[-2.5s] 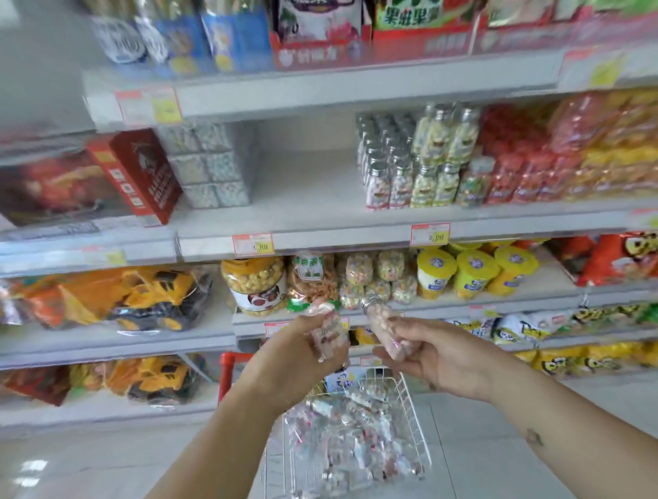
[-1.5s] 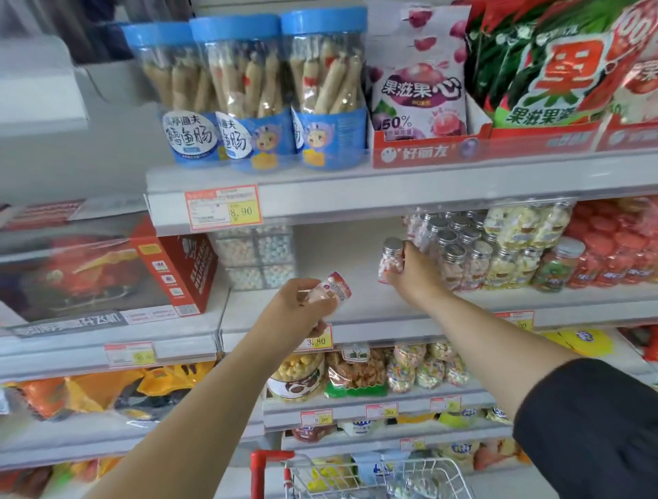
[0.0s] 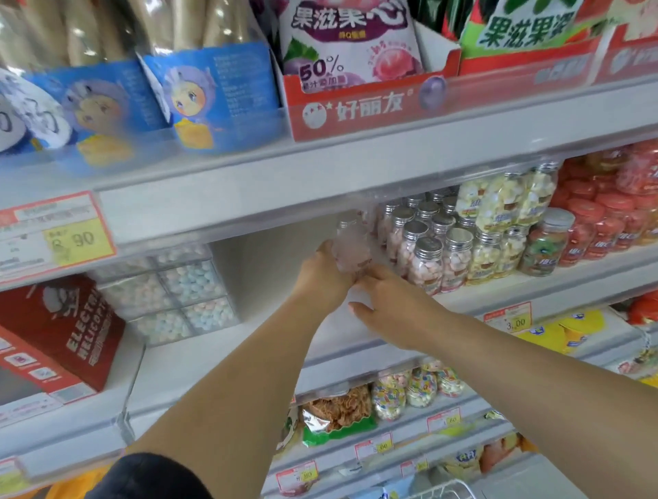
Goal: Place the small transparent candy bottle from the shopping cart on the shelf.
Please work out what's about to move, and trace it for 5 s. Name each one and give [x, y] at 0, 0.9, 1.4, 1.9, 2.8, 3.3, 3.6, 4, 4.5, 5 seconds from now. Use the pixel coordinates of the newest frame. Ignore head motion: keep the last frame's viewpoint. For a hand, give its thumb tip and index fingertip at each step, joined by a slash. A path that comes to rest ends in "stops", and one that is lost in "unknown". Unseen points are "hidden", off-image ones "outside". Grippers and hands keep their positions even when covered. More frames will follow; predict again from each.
small clear bottle of pink candy: [351, 245] [347, 211] [345, 202] [347, 204] stops
left hand: [355, 271]/[338, 247] [359, 228]/[335, 214] [354, 220]/[340, 210] [343, 220]/[342, 215] [357, 360]/[379, 333] outside outside outside outside outside
right hand: [352, 302]/[356, 282] [372, 323]/[350, 324] [371, 323]/[349, 323] [370, 324]/[350, 323] [412, 406]/[386, 402] outside outside outside outside outside

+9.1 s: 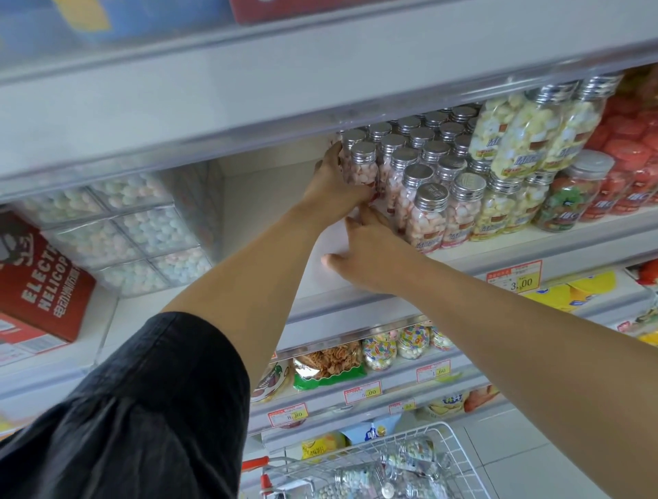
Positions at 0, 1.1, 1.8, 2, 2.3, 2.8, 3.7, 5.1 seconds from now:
small clear bottle of pink candy: hidden hidden hidden hidden hidden hidden outside [474, 408]
left hand: [380, 199]/[347, 150] [365, 195]/[335, 157] [320, 227]/[318, 190] [321, 365]/[327, 324] outside outside outside/[401, 493] outside/[468, 356]
right hand: [326, 254]/[353, 213] [326, 254]/[352, 218] [324, 255]/[324, 236] [358, 367]/[341, 364] outside outside outside [450, 450]/[419, 323]

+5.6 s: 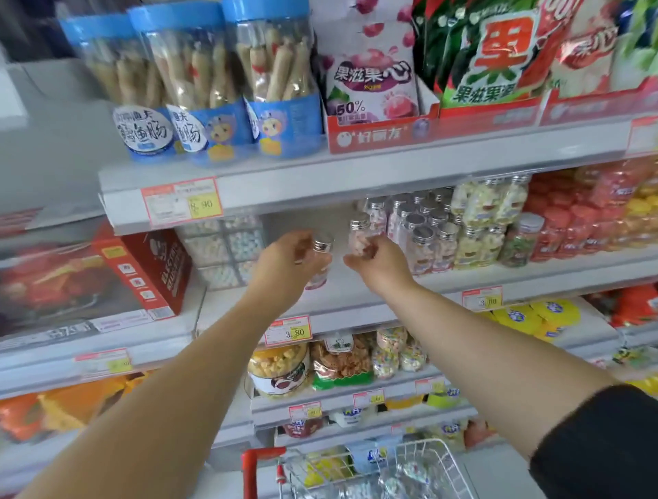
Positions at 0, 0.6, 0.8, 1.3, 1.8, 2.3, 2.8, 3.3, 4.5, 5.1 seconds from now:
small clear bottle of pink candy: [360, 237] [375, 233] [372, 236] [378, 228] [382, 226] [386, 222] stops
small clear bottle of pink candy: [319, 261] [320, 259] [321, 259] [321, 259] [321, 260] [386, 245] [388, 239] [391, 246] hidden hidden
left hand: [334, 259]/[318, 247] [330, 274]/[318, 253] [333, 275]/[319, 255] [333, 276]/[321, 257] [334, 276]/[323, 258] [394, 267]/[377, 245] [391, 258]/[377, 239] [374, 384]/[379, 368] outside [434, 481]/[425, 495]
right hand: [346, 258]/[361, 252] [361, 255]/[386, 243] [347, 264]/[380, 249] [356, 271]/[358, 261] [354, 272]/[358, 258] [419, 293]/[409, 283] [427, 300]/[417, 279] [442, 420]/[433, 418] outside outside

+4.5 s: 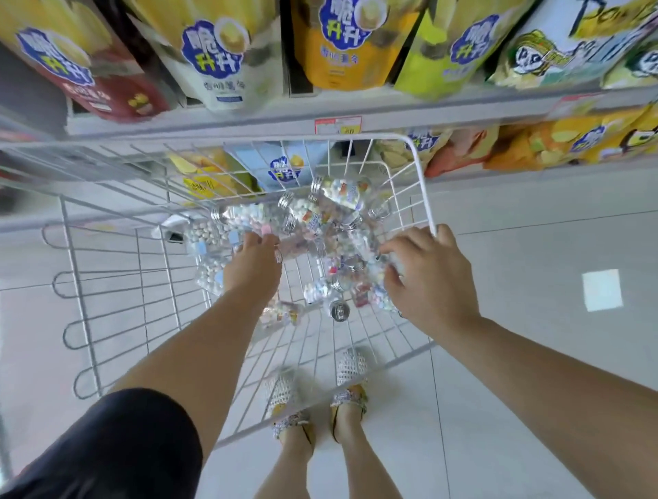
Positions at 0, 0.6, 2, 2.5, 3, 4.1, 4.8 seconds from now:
small clear bottle of pink candy: [289, 247] [447, 323] hidden hidden hidden hidden hidden
left hand: [274, 265]/[273, 242] [369, 206]/[315, 251] unknown
right hand: [392, 267]/[386, 255] [376, 401]/[385, 327] unknown

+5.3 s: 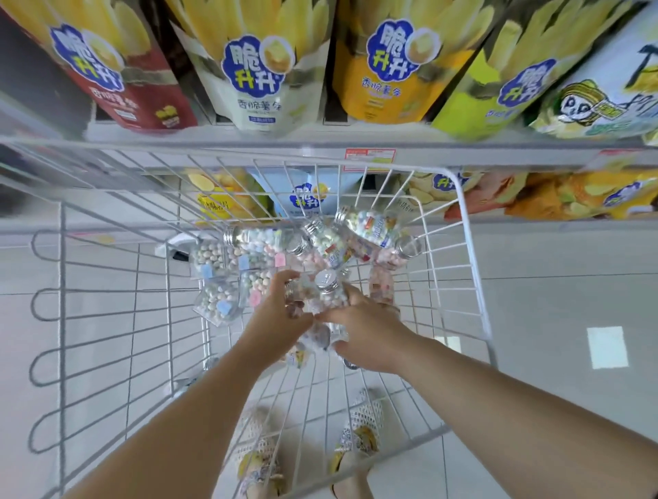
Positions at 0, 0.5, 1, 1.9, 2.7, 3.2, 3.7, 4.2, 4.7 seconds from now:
small clear bottle of pink candy: [301, 293] [273, 295] [275, 305] [241, 243] hidden hidden hidden hidden hidden
small clear bottle of pink candy: hidden [311, 267] [322, 270] [300, 312] hidden hidden hidden hidden hidden
small clear bottle of pink candy: hidden [335, 299] [358, 305] [414, 281] hidden hidden hidden hidden hidden
left hand: [309, 319]/[304, 279] [257, 309]/[274, 280] [327, 320]/[325, 277] [327, 350]/[293, 284] unknown
right hand: [336, 342]/[310, 315] [365, 313]/[358, 297] [355, 316]/[353, 290] [414, 309]/[419, 311] unknown

